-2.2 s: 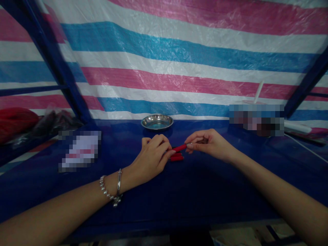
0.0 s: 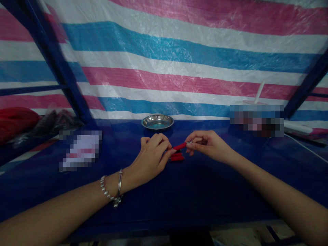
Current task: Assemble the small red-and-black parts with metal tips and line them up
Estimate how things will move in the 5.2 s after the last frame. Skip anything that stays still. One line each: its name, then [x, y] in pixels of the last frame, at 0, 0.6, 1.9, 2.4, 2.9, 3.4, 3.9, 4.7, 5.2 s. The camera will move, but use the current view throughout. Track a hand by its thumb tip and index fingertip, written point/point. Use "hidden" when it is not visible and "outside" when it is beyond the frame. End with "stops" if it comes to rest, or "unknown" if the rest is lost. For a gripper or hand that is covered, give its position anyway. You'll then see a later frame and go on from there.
red pen grip barrel: [179, 147] [179, 146] [179, 147] [179, 147] [179, 148] [180, 149] [180, 156] [179, 166] [179, 166]
silver metal pen tip: [189, 143] [188, 142] [188, 143] [188, 144] [189, 145] [189, 146] [189, 153] [189, 165] [189, 165]
left hand: [173, 151]/[171, 152] [172, 150]/[171, 151] [173, 151]/[171, 152] [173, 152]/[170, 152] [174, 152]/[171, 153] [173, 152]/[171, 152] [174, 158]/[171, 158] [175, 160]/[172, 159] [172, 158]/[171, 157]
right hand: [186, 147]/[187, 145] [187, 147]/[186, 143] [186, 149]/[184, 145] [187, 148]/[184, 145] [187, 148]/[185, 146] [187, 148]/[186, 148] [190, 144]/[189, 141] [201, 150]/[201, 146] [204, 151]/[202, 150]

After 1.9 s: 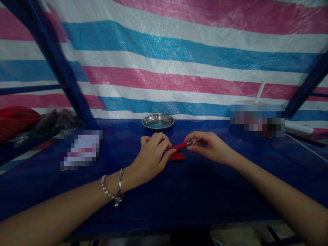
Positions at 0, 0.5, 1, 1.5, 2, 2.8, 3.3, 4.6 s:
red pen grip barrel: [180, 146] [180, 146] [180, 148] [180, 148] [181, 155] [180, 166] stops
red pen grip barrel: [177, 154] [177, 154] [177, 154] [177, 154] [177, 154] [177, 154] [177, 154] [179, 147]
silver metal pen tip: [189, 143] [189, 144] [189, 145] [190, 146] [190, 153] [189, 165] stops
left hand: [173, 151]/[171, 151] [173, 152]/[171, 152] [174, 152]/[171, 152] [174, 152]/[172, 152] [175, 158]/[172, 157] [176, 160]/[173, 159] [172, 158]/[171, 156] [172, 150]/[170, 150]
right hand: [187, 149]/[185, 145] [187, 148]/[185, 145] [188, 148]/[186, 146] [188, 147]/[187, 148] [191, 144]/[189, 141] [202, 150]/[201, 146] [205, 150]/[203, 150] [190, 145]/[191, 143]

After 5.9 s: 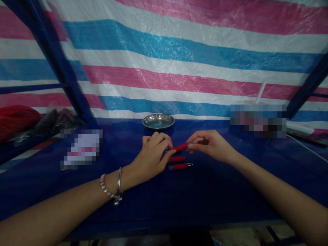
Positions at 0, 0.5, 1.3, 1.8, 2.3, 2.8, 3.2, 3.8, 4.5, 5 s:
red pen grip barrel: [180, 147] [180, 146] [181, 146] [181, 147] [180, 146] [181, 147] [184, 138] [185, 144] [181, 155] [182, 159]
red pen grip barrel: [177, 159] [177, 159] [177, 159] [177, 159] [177, 159] [177, 159] [177, 159] [177, 159] [174, 139] [175, 140]
left hand: [173, 151]/[172, 152] [173, 150]/[172, 150] [173, 150]/[172, 150] [173, 150]/[172, 150] [173, 149]/[172, 150] [173, 150]/[172, 150] [173, 154]/[172, 152] [172, 163]/[169, 159] [167, 143]/[166, 144] [168, 144]/[167, 145]
right hand: [188, 148]/[188, 145] [188, 148]/[186, 136] [188, 144]/[189, 150] [189, 144]/[189, 149] [187, 146]/[188, 147] [188, 147]/[189, 149] [192, 137]/[194, 143] [192, 139]/[191, 143] [189, 152]/[186, 153] [192, 158]/[189, 158]

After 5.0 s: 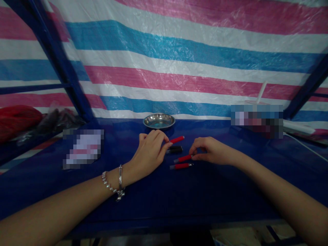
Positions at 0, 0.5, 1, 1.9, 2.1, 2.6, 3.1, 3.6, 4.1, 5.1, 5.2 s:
red pen grip barrel: [176, 140] [177, 141] [178, 142] [179, 142] [179, 142] [179, 142] [179, 142] [180, 144] [181, 146] stops
silver metal pen tip: hidden hidden hidden hidden hidden hidden [195, 135] [189, 142] stops
left hand: [170, 143]/[168, 144] [171, 145]/[169, 146] [171, 145]/[169, 146] [172, 146]/[170, 147] [172, 145]/[170, 146] [172, 146]/[170, 146] [172, 146]/[170, 147] [174, 148]/[171, 149] [175, 150]/[173, 150] [175, 149]/[174, 152] [176, 149]/[174, 153]
right hand: [193, 158]/[190, 158] [192, 159]/[188, 158] [193, 149]/[192, 150] [204, 147]/[200, 146] [203, 145]/[200, 145] [204, 147]/[206, 146] [195, 135]/[195, 136] [190, 144]/[191, 141] [189, 147]/[190, 143] [189, 146]/[187, 144] [189, 147]/[187, 144]

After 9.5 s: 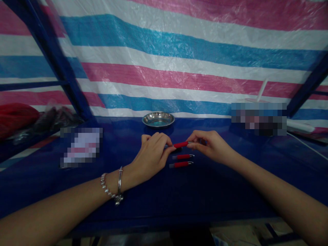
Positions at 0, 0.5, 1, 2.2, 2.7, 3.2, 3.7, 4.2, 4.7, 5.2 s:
red pen grip barrel: [180, 145] [181, 144] [181, 145] [181, 146] [181, 147] [183, 153] stops
silver metal pen tip: hidden [190, 142] [191, 143] hidden hidden hidden hidden hidden [191, 153] [191, 153]
right hand: [187, 146]/[188, 147] [188, 146]/[188, 145] [189, 147]/[188, 146] [189, 147]/[190, 147] [190, 147]/[189, 148] [192, 151]/[190, 152] [193, 152]/[186, 151] [193, 151]/[186, 151] [203, 140]/[204, 141] [209, 150]/[208, 147]

